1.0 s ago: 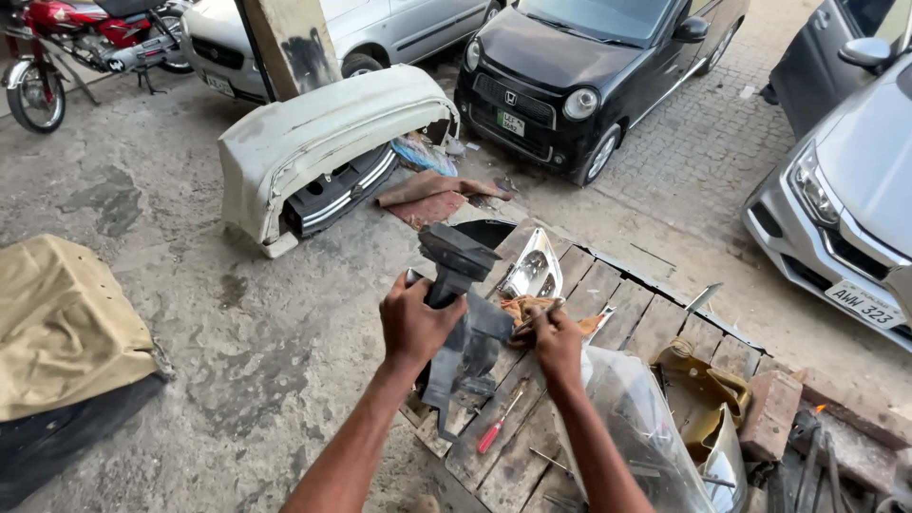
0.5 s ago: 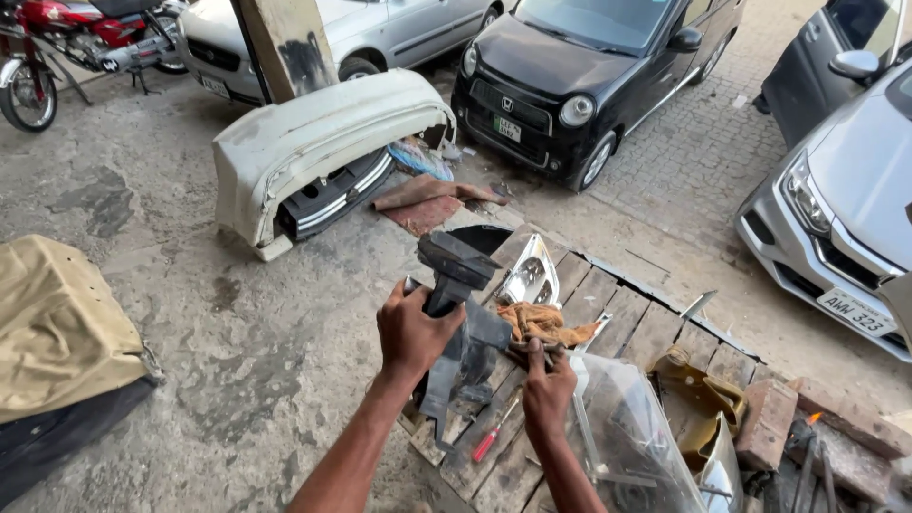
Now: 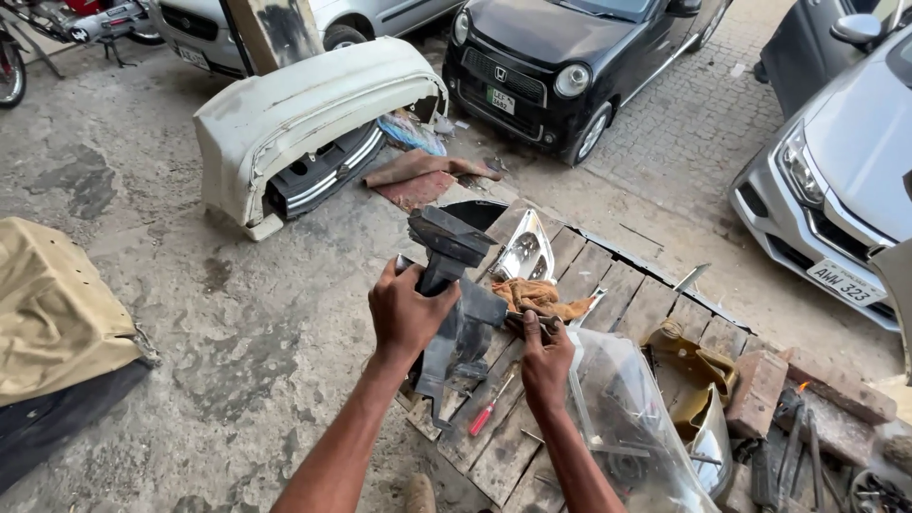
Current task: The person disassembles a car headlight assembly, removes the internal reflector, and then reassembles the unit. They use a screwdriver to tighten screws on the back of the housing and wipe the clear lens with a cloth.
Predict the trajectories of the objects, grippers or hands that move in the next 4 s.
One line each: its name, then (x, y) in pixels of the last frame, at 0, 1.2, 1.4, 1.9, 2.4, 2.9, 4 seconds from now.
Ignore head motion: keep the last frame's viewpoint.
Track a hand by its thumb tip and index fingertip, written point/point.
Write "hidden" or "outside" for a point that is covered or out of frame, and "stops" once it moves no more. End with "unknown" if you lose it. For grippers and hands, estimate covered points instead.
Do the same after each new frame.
black headlight housing with reflector: (450, 313) (461, 322) (446, 320) (433, 323) (476, 329) (493, 342) (520, 341)
dark metal screwdriver: (533, 322) (520, 296) (533, 309) (513, 333) hidden hidden hidden
left hand: (458, 279)/(438, 284) (468, 292)/(445, 293) (456, 284)/(434, 291) (439, 294)/(419, 294) (473, 321)/(455, 305) (517, 395)/(504, 292) (527, 332)/(519, 316)
right hand: (536, 313)/(529, 312) (511, 288)/(512, 301) (541, 285)/(532, 298) (518, 326)/(512, 322) (545, 305)/(534, 315) (661, 263)/(614, 294) (663, 233)/(635, 241)

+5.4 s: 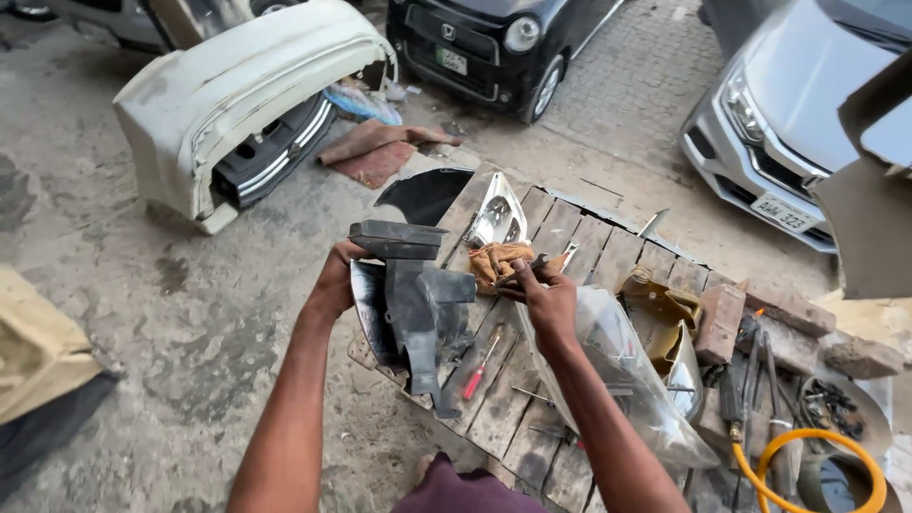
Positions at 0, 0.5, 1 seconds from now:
right hand: (517, 258)/(513, 268) (518, 273)/(507, 285) (515, 266)/(496, 287)

